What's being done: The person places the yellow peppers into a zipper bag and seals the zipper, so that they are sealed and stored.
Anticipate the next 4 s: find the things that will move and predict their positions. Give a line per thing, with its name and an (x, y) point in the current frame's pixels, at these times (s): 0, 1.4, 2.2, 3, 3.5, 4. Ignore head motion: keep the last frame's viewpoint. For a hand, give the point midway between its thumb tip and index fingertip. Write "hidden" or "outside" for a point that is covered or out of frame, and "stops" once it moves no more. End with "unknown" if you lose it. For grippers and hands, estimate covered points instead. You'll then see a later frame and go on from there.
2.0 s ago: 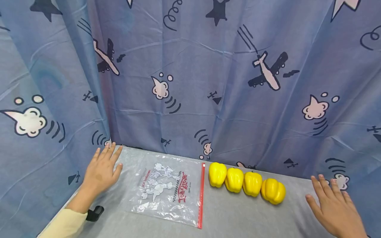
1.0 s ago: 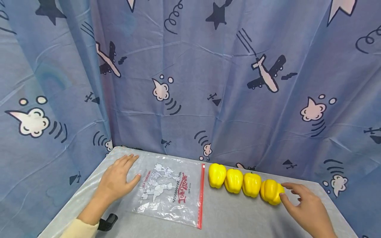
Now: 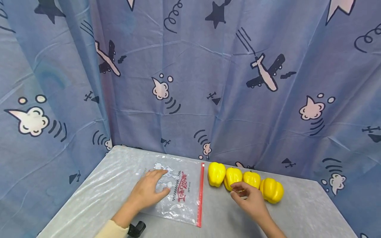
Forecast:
left hand: (175, 178) (193, 196) stops
right hand: (237, 189) (208, 194) stops

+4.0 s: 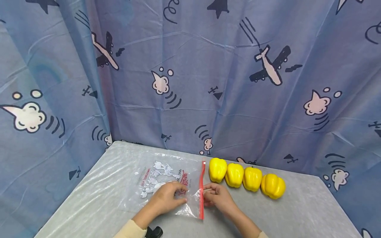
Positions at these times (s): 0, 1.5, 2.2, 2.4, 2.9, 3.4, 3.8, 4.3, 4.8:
left hand: (194, 194) (200, 193) (200, 192) (200, 192) (200, 192) (200, 190) (199, 187) (198, 182) (199, 179)

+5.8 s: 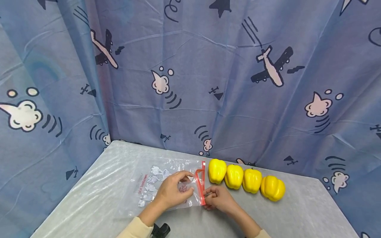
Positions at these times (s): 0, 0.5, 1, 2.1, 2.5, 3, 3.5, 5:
right hand: (210, 198) (210, 198) (212, 194) (252, 177) (269, 175) (277, 175) (276, 175) (274, 181)

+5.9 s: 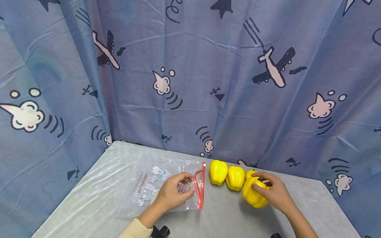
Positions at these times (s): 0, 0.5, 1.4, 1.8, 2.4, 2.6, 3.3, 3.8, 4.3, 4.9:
yellow bell pepper: (256, 192) (237, 190) (212, 187) (207, 189) (201, 195) (201, 196) (193, 198) (189, 199) stops
right hand: (257, 178) (240, 178) (221, 175) (215, 178) (211, 184) (211, 186) (210, 192) (206, 193) (209, 190) (230, 179)

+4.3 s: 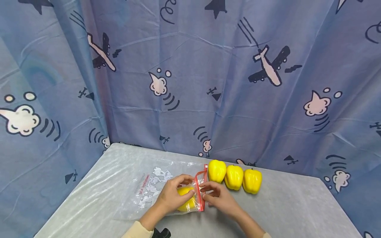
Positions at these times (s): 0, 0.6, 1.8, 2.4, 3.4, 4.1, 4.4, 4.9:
yellow bell pepper: (252, 181) (252, 181) (252, 181) (250, 181) (254, 187) (242, 189) (236, 189) (223, 188)
right hand: (208, 190) (228, 179) (252, 169) (253, 170) (255, 175) (244, 178) (238, 178) (227, 177)

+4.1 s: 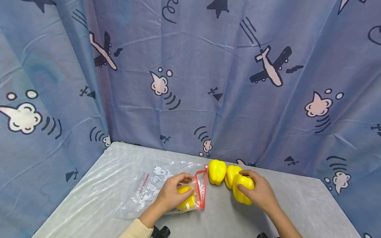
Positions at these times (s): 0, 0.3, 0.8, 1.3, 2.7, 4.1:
yellow bell pepper: (243, 189) (237, 189) (224, 188) (213, 189) (206, 196) (193, 196)
right hand: (245, 178) (239, 178) (227, 177) (219, 179) (216, 188) (209, 190)

